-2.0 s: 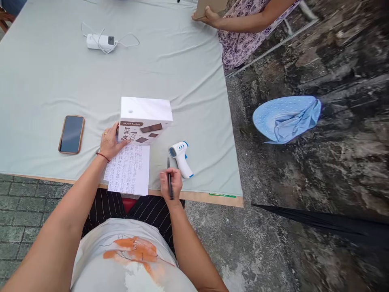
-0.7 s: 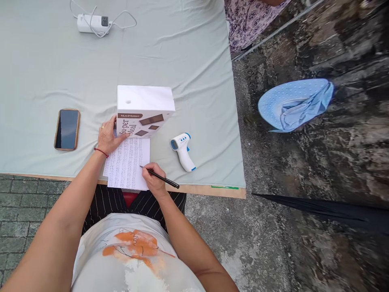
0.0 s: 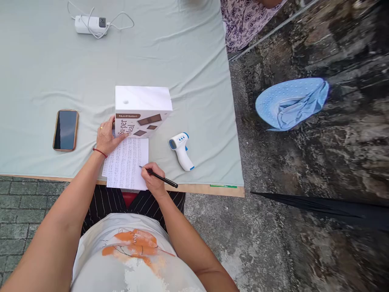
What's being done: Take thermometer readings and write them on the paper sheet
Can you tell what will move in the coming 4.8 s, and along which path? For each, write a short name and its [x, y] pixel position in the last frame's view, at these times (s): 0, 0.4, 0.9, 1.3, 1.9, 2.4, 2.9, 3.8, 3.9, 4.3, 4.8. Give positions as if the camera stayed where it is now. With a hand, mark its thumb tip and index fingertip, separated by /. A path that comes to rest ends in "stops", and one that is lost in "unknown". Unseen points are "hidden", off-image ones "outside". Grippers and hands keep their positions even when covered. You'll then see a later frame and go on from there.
black pen: [159, 176] [158, 177] [159, 176] [158, 177] [161, 177] [162, 178] [149, 160] stops
white and blue infrared thermometer: [181, 150] [181, 150] [181, 150] [181, 150] [181, 150] [181, 150] [181, 150] [145, 116] [144, 116] [143, 116] [160, 128]
left hand: [129, 134]/[118, 118] [129, 134]/[118, 118] [129, 134]/[119, 119] [129, 134]/[119, 118] [129, 134]/[118, 119] [129, 134]/[118, 119] [116, 126]/[112, 118] stops
right hand: [144, 169]/[144, 172] [144, 169]/[144, 173] [145, 169]/[145, 172] [145, 169]/[145, 173] [146, 168]/[146, 172] [147, 167]/[147, 170] [159, 150]/[150, 140] [140, 118]/[137, 120] [140, 118]/[138, 117] [139, 118]/[142, 114] [155, 128]/[148, 129]

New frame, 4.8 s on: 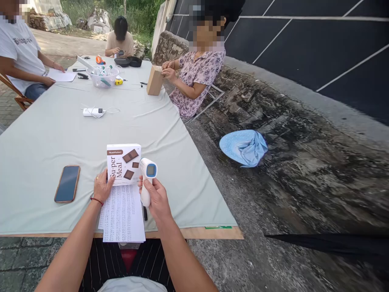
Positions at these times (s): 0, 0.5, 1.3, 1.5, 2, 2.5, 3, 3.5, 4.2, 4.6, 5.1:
black pen: [145, 209] [145, 209] [147, 203] [152, 206] [161, 225] [157, 225] [154, 224] stops
white and blue infrared thermometer: [148, 178] [163, 194] [171, 196] stops
left hand: [113, 175]/[112, 170] [112, 174]/[111, 168] [123, 184]/[116, 170] [124, 184]/[116, 169] [124, 187]/[117, 169] stops
right hand: [144, 178]/[140, 179] [159, 196]/[151, 192] [148, 198]/[148, 191] [153, 200]/[147, 192] [151, 216]/[147, 210] [142, 219]/[140, 220] stops

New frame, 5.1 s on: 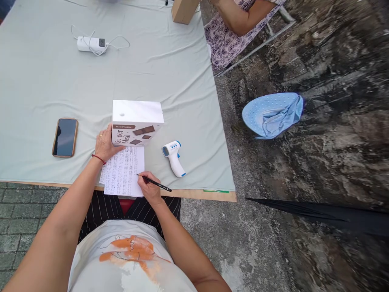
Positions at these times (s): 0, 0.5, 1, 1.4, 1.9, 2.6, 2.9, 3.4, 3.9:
black pen: [154, 182] [154, 182] [155, 182] [153, 175] [149, 170] [149, 170] hidden hidden hidden
white and blue infrared thermometer: [173, 157] [173, 157] [173, 157] [173, 157] [169, 151] [141, 131] [139, 131] [139, 129] [161, 145]
left hand: [123, 147]/[116, 127] [123, 148]/[116, 130] [123, 147]/[115, 127] [121, 141]/[113, 126] [110, 132]/[109, 126] stops
right hand: [141, 176]/[139, 177] [141, 176]/[139, 178] [141, 177]/[139, 178] [153, 167]/[146, 158] [162, 156]/[170, 145] [138, 131]/[133, 135] [136, 131]/[133, 135] [134, 132]/[133, 137] [150, 150]/[146, 148]

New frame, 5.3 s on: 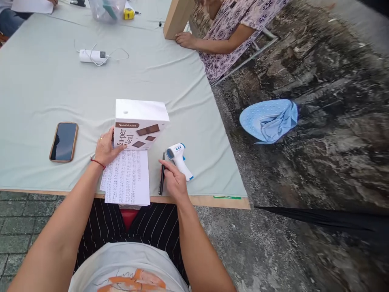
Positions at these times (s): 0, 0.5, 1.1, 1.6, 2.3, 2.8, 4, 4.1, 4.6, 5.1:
black pen: [162, 174] [165, 191] [162, 192] [162, 192] [162, 192] [162, 192] [158, 185] [156, 175] [148, 167] [148, 167]
white and blue infrared thermometer: [179, 160] [179, 160] [179, 160] [179, 160] [179, 160] [179, 160] [179, 160] [179, 160] [179, 160] [171, 156]
left hand: [125, 146]/[118, 131] [127, 145]/[119, 131] [127, 146]/[119, 130] [128, 145]/[119, 131] [127, 145]/[119, 130] [127, 146]/[119, 131] [125, 142]/[117, 128] [121, 140]/[114, 127] [113, 135]/[111, 128] [113, 136]/[111, 128]
right hand: [163, 170]/[157, 161] [149, 183]/[146, 178] [144, 184]/[142, 187] [144, 184]/[142, 187] [145, 184]/[143, 187] [146, 184]/[144, 186] [156, 174]/[150, 166] [157, 168]/[149, 158] [159, 157]/[153, 148] [167, 158]/[173, 153]

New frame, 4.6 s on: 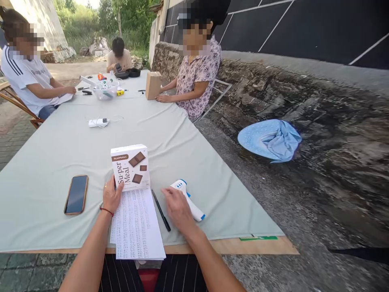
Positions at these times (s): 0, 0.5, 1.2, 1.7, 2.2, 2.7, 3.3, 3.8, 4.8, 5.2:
white and blue infrared thermometer: [188, 200] [181, 196] stops
right hand: [170, 198]/[161, 189] [179, 198]/[184, 191] stops

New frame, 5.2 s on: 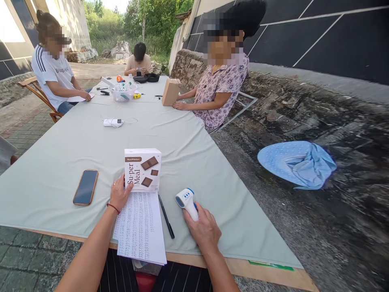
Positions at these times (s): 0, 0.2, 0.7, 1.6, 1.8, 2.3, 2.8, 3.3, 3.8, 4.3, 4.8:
white and blue infrared thermometer: [189, 206] [189, 204] [161, 182] [155, 180] [155, 180] [154, 192] [163, 204] [162, 204] [165, 204] [170, 204] [197, 204]
right hand: [186, 208]/[194, 202] [184, 205]/[189, 201] [158, 184]/[154, 189] [151, 182]/[147, 182] [151, 182]/[147, 183] [152, 193]/[148, 194] [160, 204]/[156, 207] [159, 205]/[156, 212] [161, 203]/[155, 204] [168, 208]/[161, 206] [190, 208]/[201, 201]

